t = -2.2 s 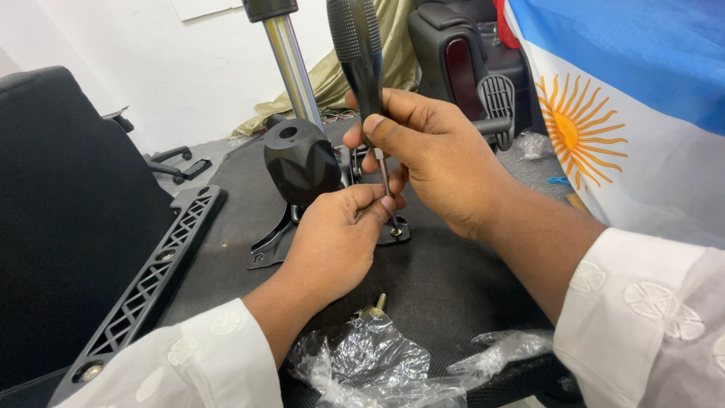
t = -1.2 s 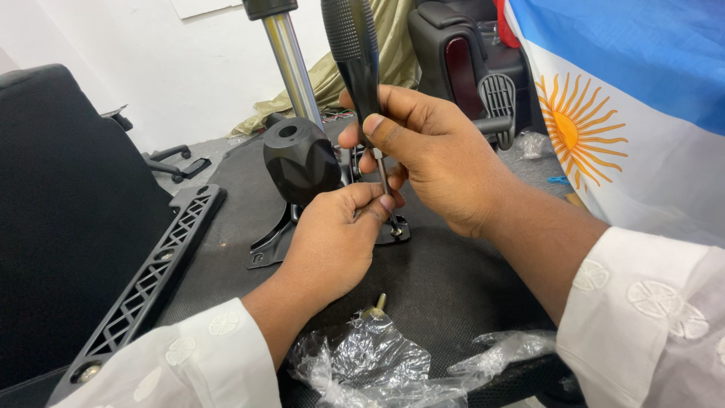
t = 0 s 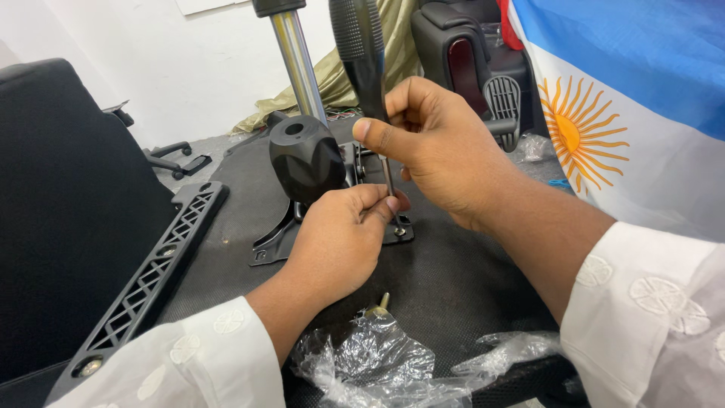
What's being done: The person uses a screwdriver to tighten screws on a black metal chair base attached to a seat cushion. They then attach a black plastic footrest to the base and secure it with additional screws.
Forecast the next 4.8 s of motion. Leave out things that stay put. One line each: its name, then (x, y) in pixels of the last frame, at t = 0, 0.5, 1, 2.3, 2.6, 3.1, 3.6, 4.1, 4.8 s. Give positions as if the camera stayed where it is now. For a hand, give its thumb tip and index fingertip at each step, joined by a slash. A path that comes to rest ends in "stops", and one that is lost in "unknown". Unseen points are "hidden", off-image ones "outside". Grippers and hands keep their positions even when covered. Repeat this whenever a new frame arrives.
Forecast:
right hand: (361, 129)/(377, 130) (377, 110)/(353, 110) (355, 128)/(404, 122) (375, 124)/(355, 112) (377, 121)/(359, 120) (378, 119)/(363, 113) (368, 128)/(377, 129) (354, 132)/(396, 122) (374, 132)/(359, 121)

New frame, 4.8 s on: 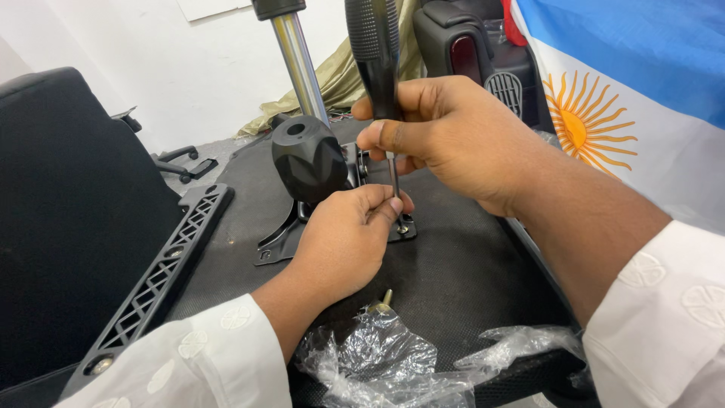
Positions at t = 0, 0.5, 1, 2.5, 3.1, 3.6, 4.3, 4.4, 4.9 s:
black-handled screwdriver: (381, 91) (380, 91) (378, 89) (374, 91) (374, 93) (378, 88) (378, 87) (368, 91) (369, 100)
left hand: (399, 202)/(406, 211) (401, 203)/(407, 211) (399, 203)/(407, 211) (402, 204)/(408, 202) (400, 203)/(405, 208) (398, 205)/(404, 211) (410, 224)/(395, 223) (411, 219)/(396, 221) (408, 226)/(391, 235)
right hand: (376, 132)/(361, 121) (373, 127)/(357, 101) (362, 133)/(381, 132) (366, 130)/(353, 103) (367, 138)/(362, 129) (364, 133)/(373, 128) (363, 131)/(369, 126) (358, 132)/(369, 137) outside/(301, 41)

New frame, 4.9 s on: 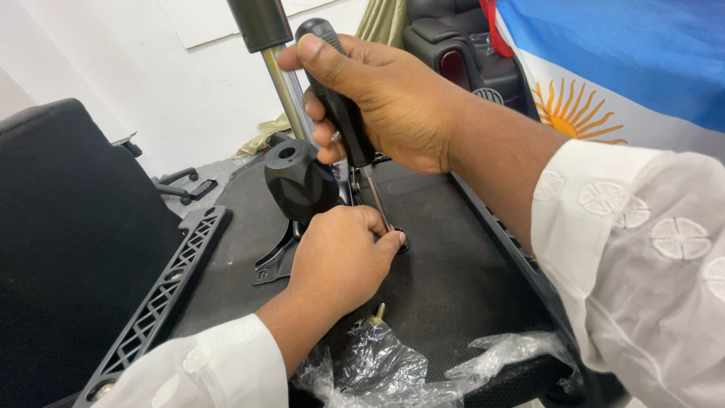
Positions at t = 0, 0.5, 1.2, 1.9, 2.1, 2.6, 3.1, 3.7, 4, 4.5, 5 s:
black-handled screwdriver: (351, 125) (363, 115) (359, 117) (379, 109) (365, 113) (364, 109) (372, 105) (381, 104) (359, 119) (371, 109) (381, 105)
right hand: (299, 38)/(286, 74) (317, 46)/(327, 60) (311, 56)/(320, 48) (337, 47)/(366, 43) (319, 61)/(332, 84) (315, 56)/(340, 46) (328, 53)/(364, 26) (335, 45)/(361, 26) (310, 67)/(318, 75) (326, 52)/(357, 40) (338, 52)/(374, 32)

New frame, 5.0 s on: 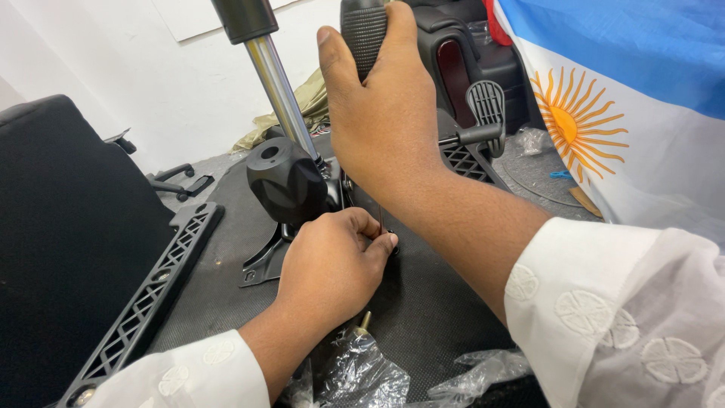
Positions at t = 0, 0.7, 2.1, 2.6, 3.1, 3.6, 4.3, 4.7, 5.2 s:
black-handled screwdriver: (372, 100) (357, 107) (401, 116) (434, 240) (390, 298) (447, 230) (474, 181) (492, 237) (483, 354)
black chair seat with armrests: (334, 269) (334, 269) (334, 269) (334, 269) (329, 249) (314, 259) (304, 274) (299, 294) (332, 264)
black metal chair base with gas cylinder: (310, 213) (310, 213) (310, 213) (310, 213) (320, 209) (313, 211) (300, 220) (311, 232) (328, 220)
left hand: (393, 241)/(378, 243) (391, 241)/(379, 241) (399, 248)/(385, 241) (270, 270)/(263, 266) (139, 311)/(143, 344) (150, 305)/(159, 332) (168, 324)/(175, 363) (260, 336)/outside outside
right hand: (323, 43)/(362, 22) (323, 110)/(334, 119) (374, 165)/(388, 163) (354, 262)/(362, 256) (427, 278)/(424, 257) (456, 226)/(470, 220) (464, 158)/(500, 166) (463, 232)/(511, 258) (418, 325)/(476, 291)

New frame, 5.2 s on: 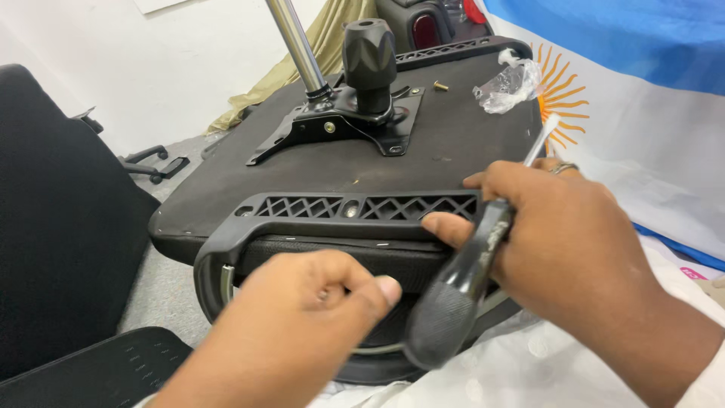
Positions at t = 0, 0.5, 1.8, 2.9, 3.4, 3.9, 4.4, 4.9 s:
black-handled screwdriver: (485, 244) (626, 124) (448, 193) (557, 162) (546, 195) (547, 186) (493, 170) (419, 168)
black chair seat with armrests: (351, 159) (377, 146) (333, 157) (343, 175) (353, 160) (348, 165) (333, 166) (333, 166)
black metal chair base with gas cylinder: (346, 122) (370, 104) (324, 131) (332, 127) (331, 119) (326, 127) (325, 127) (319, 128)
left hand: (375, 302)/(355, 336) (178, 229)/(178, 250) (246, 234)/(246, 241) (178, 318)/(158, 356) (378, 169)/(360, 118) (397, 184)/(383, 162) (383, 175)/(376, 140) (288, 184)/(271, 193)
right hand: (427, 221)/(477, 195) (572, 125)/(620, 112) (429, 193)/(467, 190) (514, 170)/(533, 161) (494, 187)/(525, 192) (498, 178)/(529, 181) (481, 158)/(504, 144) (401, 166)/(417, 164)

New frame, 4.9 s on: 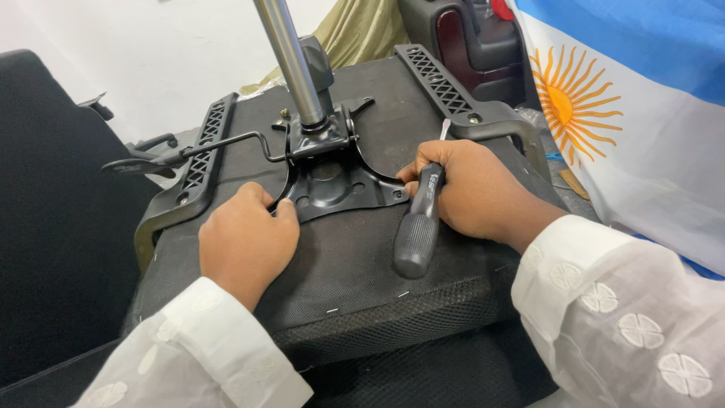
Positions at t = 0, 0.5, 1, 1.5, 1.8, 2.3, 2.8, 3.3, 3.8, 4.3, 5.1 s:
black-handled screwdriver: (427, 195) (417, 193) (416, 196) (413, 195) (405, 202) (416, 212) (409, 228) (403, 211) (400, 226) (400, 229) (408, 202)
brass screw: hidden hidden hidden hidden hidden (317, 188) (365, 190) (395, 165) (378, 182) (368, 187) (401, 157)
brass screw: hidden hidden hidden hidden hidden (309, 208) (345, 216) (355, 213) (375, 205) (361, 199) hidden
left hand: (287, 204)/(268, 211) (279, 203)/(271, 219) (276, 200)/(268, 213) (280, 203)/(274, 217) (280, 199)/(271, 209) (307, 184)/(317, 182) (361, 191)/(366, 186) (364, 183)/(372, 187) (373, 185)/(391, 176) (358, 188)/(370, 192) (410, 172)/(416, 193)
right hand: (407, 192)/(425, 191) (417, 182)/(424, 186) (414, 190)/(420, 189) (414, 188)/(419, 189) (396, 184)/(414, 182) (377, 188)/(383, 171) (383, 204)/(378, 185) (398, 175)/(405, 167) (384, 195)/(392, 186) (376, 193)/(385, 187) (405, 176)/(418, 162)

